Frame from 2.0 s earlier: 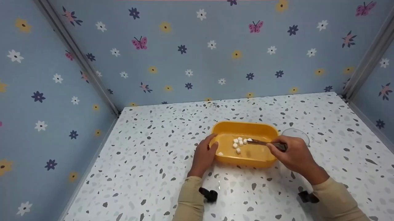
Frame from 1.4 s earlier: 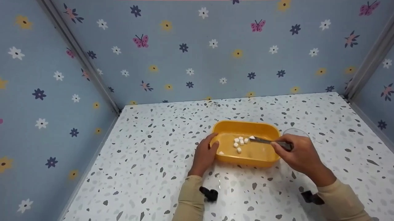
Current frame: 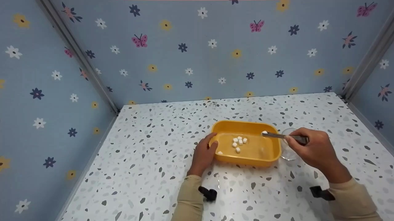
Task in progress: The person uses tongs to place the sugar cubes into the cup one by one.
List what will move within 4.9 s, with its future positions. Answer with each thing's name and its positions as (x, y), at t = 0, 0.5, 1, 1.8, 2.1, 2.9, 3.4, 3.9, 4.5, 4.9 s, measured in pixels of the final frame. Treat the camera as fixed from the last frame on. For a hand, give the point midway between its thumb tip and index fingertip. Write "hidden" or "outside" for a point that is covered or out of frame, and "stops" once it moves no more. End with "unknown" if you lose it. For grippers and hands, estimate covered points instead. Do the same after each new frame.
metal tongs: (284, 137) (288, 136) (295, 133) (304, 131) (307, 131) (308, 135) (305, 137) (302, 139) stops
white sugar cube: (265, 133) (267, 130) (274, 128) (284, 128) (287, 127) (292, 135) (291, 138) hidden hidden hidden
right hand: (284, 136) (287, 134) (294, 133) (303, 131) (307, 130) (308, 133) (305, 135) (301, 137) stops

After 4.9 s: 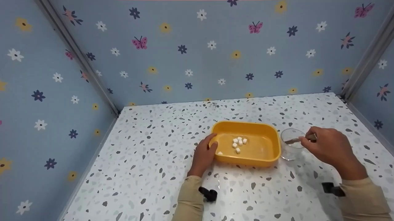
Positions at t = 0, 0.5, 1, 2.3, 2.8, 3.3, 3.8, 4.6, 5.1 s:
metal tongs: (299, 139) (300, 137) (301, 136) (293, 134) (292, 133) (283, 135) (276, 138) (266, 140) (263, 140)
right hand: (299, 137) (301, 134) (303, 133) (294, 132) (293, 132) (284, 135) (276, 137) (264, 140) (259, 140)

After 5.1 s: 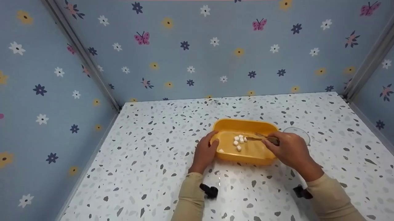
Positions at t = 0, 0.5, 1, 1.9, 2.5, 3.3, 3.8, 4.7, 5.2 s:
metal tongs: (264, 139) (259, 137) (258, 138) (256, 140) (257, 139) (261, 137) (263, 136) (274, 131) (282, 129)
white sugar cube: (246, 139) (246, 139) (246, 139) (245, 138) (245, 137) (250, 134) (252, 133) (262, 127) (269, 126)
right hand: (261, 138) (258, 137) (257, 137) (252, 141) (252, 139) (258, 135) (261, 133) (273, 129) (282, 127)

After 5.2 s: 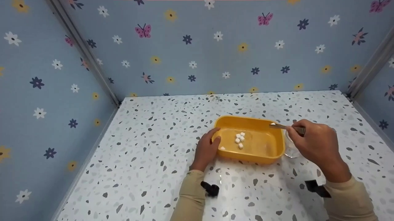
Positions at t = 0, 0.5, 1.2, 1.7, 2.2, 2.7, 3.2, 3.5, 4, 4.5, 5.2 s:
metal tongs: (286, 128) (289, 128) (296, 128) (297, 128) (301, 128) (305, 128) (304, 132) (303, 137) (303, 140) (307, 135) (306, 135)
white sugar cube: (273, 124) (276, 124) (281, 124) (283, 125) (286, 126) hidden hidden hidden hidden hidden hidden
right hand: (286, 126) (289, 126) (296, 126) (298, 126) (302, 125) (307, 126) (306, 127) (303, 131) (301, 135) (298, 138) (298, 140)

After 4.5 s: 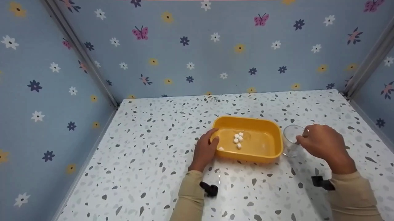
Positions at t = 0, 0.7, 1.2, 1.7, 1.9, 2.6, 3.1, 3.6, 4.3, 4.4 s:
metal tongs: (304, 134) (304, 134) (298, 139) (300, 129) (298, 128) (281, 131) (270, 136) (265, 140) (259, 143) (257, 143)
right hand: (296, 137) (295, 139) (299, 137) (302, 126) (301, 125) (282, 128) (271, 133) (265, 136) (257, 140) (255, 141)

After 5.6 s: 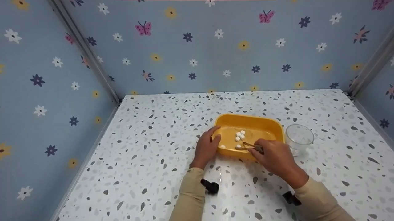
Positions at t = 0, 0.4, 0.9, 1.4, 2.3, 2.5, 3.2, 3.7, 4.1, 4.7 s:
metal tongs: (251, 147) (249, 147) (247, 148) (249, 147) (254, 143) (256, 143) (263, 138) (272, 134) (279, 131) (292, 127)
white sugar cube: (239, 146) (239, 146) (238, 145) (240, 144) (245, 140) (246, 139) (252, 134) (260, 129) (267, 126) (279, 123)
right hand: (247, 146) (247, 148) (245, 149) (247, 147) (253, 142) (255, 141) (263, 137) (272, 132) (278, 129) (291, 125)

